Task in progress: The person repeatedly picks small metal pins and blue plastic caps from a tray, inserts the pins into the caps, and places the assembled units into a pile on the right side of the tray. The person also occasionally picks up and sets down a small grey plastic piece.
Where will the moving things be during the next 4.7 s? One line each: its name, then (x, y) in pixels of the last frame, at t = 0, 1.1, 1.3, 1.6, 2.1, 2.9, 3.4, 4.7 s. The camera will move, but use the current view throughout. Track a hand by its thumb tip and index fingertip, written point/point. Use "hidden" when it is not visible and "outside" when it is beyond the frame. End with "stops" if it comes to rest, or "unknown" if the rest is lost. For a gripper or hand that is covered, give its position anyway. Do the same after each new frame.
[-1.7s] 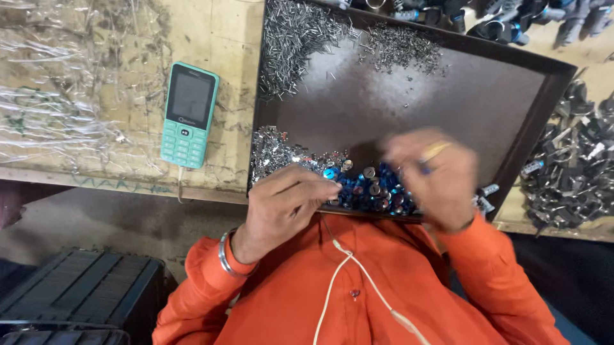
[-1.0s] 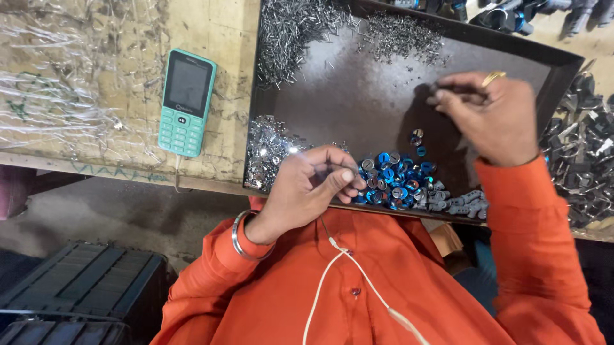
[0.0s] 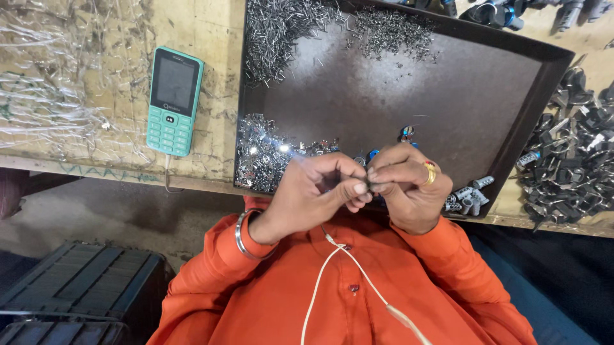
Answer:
small metal shutter plate: (367, 183) (325, 175) (330, 180) (335, 182) (335, 184) (341, 194) (336, 187) (344, 188)
left hand: (362, 181)/(366, 182) (321, 180)/(321, 177) (326, 183)/(325, 179) (330, 185)/(326, 178) (331, 191)/(328, 184) (331, 194)/(336, 194) (333, 185)/(334, 186) (342, 189)/(336, 189)
right hand: (378, 179)/(381, 177) (341, 140)/(332, 137) (373, 172)/(376, 166) (355, 184)/(362, 173) (347, 188)/(344, 181) (348, 189)/(350, 184) (351, 183)/(346, 183) (348, 191)/(355, 186)

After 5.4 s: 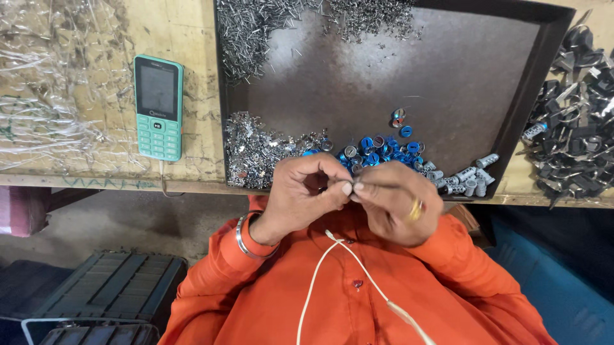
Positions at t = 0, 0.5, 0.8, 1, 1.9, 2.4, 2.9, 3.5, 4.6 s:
grey lock cylinder: (487, 160) (486, 150) (485, 144) (412, 181) (369, 209) (375, 203) (371, 208) (361, 195) (373, 201)
blue metallic cap: (398, 117) (398, 117) (398, 117) (398, 117) (398, 117) (398, 117) (398, 117) (398, 117) (385, 202)
small metal shutter plate: (352, 186) (345, 201) (361, 193) (361, 195) (362, 202) (365, 204) (363, 205) hidden hidden
left hand: (348, 186)/(345, 186) (346, 202)/(341, 197) (358, 195)/(352, 189) (360, 200)/(354, 194) (356, 208)/(361, 202) (360, 212)/(357, 207) (358, 212)/(349, 208) (357, 200)/(352, 191) (377, 209)/(383, 189)
right hand: (355, 188)/(363, 185) (476, 159)/(476, 139) (481, 153)/(492, 141) (409, 188)/(414, 184) (364, 212)/(372, 203) (384, 202)/(382, 188) (373, 210)/(372, 198) (364, 198)/(363, 193) (388, 209)/(407, 204)

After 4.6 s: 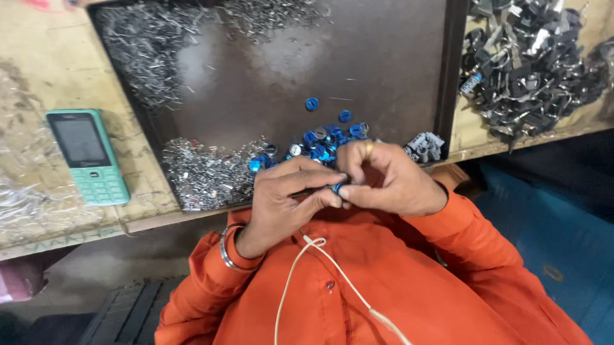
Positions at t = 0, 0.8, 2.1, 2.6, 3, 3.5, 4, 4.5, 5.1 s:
grey lock cylinder: (329, 189) (320, 183) (320, 188) (305, 171) hidden hidden hidden hidden hidden
blue metallic cap: (338, 188) (348, 177) (337, 189) (315, 165) hidden hidden hidden hidden hidden
black-headed keys on a ring: hidden (575, 51) (474, 105) (330, 140) outside hidden hidden hidden hidden
grey lock cylinder with blue cap: (471, 83) (471, 83) (454, 70) (323, 105) outside hidden hidden hidden hidden
small metal shutter plate: hidden hidden hidden hidden hidden hidden (252, 153) (265, 149) (293, 152)
left hand: (337, 195)/(337, 174) (348, 186)/(348, 168) (341, 195)/(338, 174) (326, 170)/(319, 154) (322, 157)/(295, 116) (243, 173)/(228, 163) (251, 161)/(247, 151) (264, 158)/(254, 148) (287, 156)/(294, 157)
right hand: (348, 192)/(364, 183) (544, 59)/(553, 53) (467, 119)/(478, 107) (334, 155)/(339, 148) (344, 7)/(357, 3) (256, 148)/(240, 136) (308, 87)/(304, 78) (341, 35)/(337, 42) (310, 151)/(305, 148)

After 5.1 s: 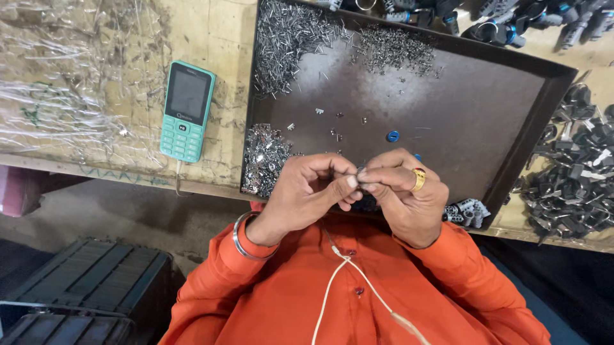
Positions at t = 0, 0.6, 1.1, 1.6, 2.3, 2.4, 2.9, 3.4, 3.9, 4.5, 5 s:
small metal shutter plate: (357, 177) (339, 170) (329, 164) (334, 159) (322, 152) (322, 152) (301, 159) (330, 165) (339, 173) (343, 201) (356, 195)
left hand: (353, 179)/(356, 182) (332, 171)/(334, 171) (326, 163)/(326, 162) (330, 161)/(331, 159) (319, 154)/(320, 151) (315, 153)/(316, 149) (302, 160)/(301, 159) (326, 164)/(327, 161) (340, 177)/(335, 174) (344, 200)/(341, 198) (359, 196)/(357, 195)
right hand: (370, 182)/(370, 178) (318, 75)/(313, 54) (334, 136)/(330, 124) (350, 160)/(353, 151) (342, 148)/(341, 142) (337, 143)/(336, 133) (320, 57)/(322, 56) (338, 168)/(346, 161) (349, 179)/(350, 173) (480, 217)/(468, 200) (471, 173)/(469, 154)

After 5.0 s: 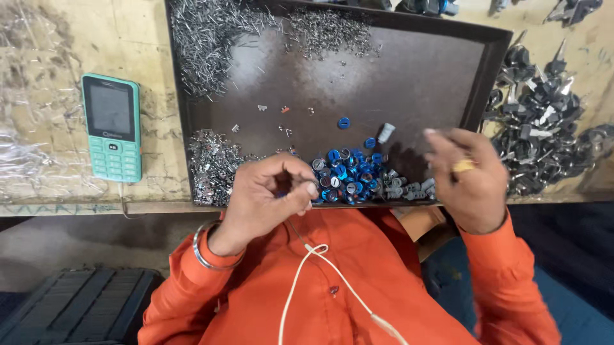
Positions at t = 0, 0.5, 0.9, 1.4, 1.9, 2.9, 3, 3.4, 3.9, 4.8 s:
small metal shutter plate: (315, 187) (338, 187) (338, 192) (338, 199) hidden hidden hidden hidden hidden hidden
grey lock cylinder: hidden (367, 171) (348, 187) (351, 194) (336, 192) (342, 179) (344, 191) (326, 186) (305, 172) (333, 170)
blue metallic cap: hidden hidden hidden hidden hidden (351, 180) (354, 194) (342, 191) (315, 169) (391, 184)
black-headed keys on a ring: hidden hidden hidden hidden hidden hidden hidden (515, 135) (340, 181) (391, 152)
left hand: (318, 188)/(316, 187) (336, 189)/(333, 185) (336, 198)/(328, 195) (337, 205)/(329, 202) (331, 199)/(329, 186) (345, 186)/(350, 172) (350, 198)/(354, 180) (342, 196)/(347, 180) (324, 180)/(319, 162) (389, 195)/(383, 179)
right hand: (426, 147)/(420, 129) (362, 174)/(356, 167) (360, 189)/(349, 177) (357, 196)/(346, 185) (337, 189)/(339, 195) (362, 187)/(367, 182) (363, 197)/(379, 189) (492, 124)/(511, 122) (348, 171)/(350, 166) (400, 166)/(407, 157)

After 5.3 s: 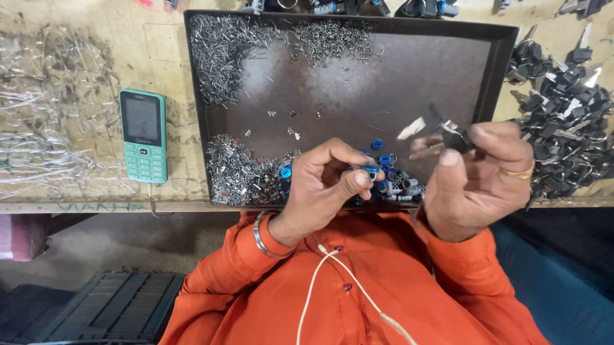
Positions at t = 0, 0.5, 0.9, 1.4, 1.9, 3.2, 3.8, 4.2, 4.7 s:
grey lock cylinder: (359, 171) (348, 164) (346, 185) (345, 196) (336, 191) (317, 185) hidden hidden hidden
blue metallic cap: (370, 171) (356, 165) (358, 188) (353, 201) (348, 195) (332, 184) hidden hidden hidden
black-headed keys on a ring: (444, 132) (424, 89) (424, 89) (424, 89) (433, 83) (387, 191) (380, 192) (378, 199) (366, 198)
left hand: (364, 175)/(366, 166) (353, 172)/(354, 157) (353, 195)/(352, 169) (349, 204)/(354, 171) (347, 202)/(348, 188) (337, 189)/(333, 173) (353, 188)/(349, 173) (363, 195)/(362, 180) (364, 199)/(363, 179)
right hand: (441, 146)/(462, 134) (364, 179)/(373, 172) (360, 198)/(370, 184) (355, 215)/(365, 195) (427, 95)/(428, 70) (386, 174)/(389, 164) (383, 190)/(386, 179) (383, 191)/(388, 187) (383, 199)/(384, 193)

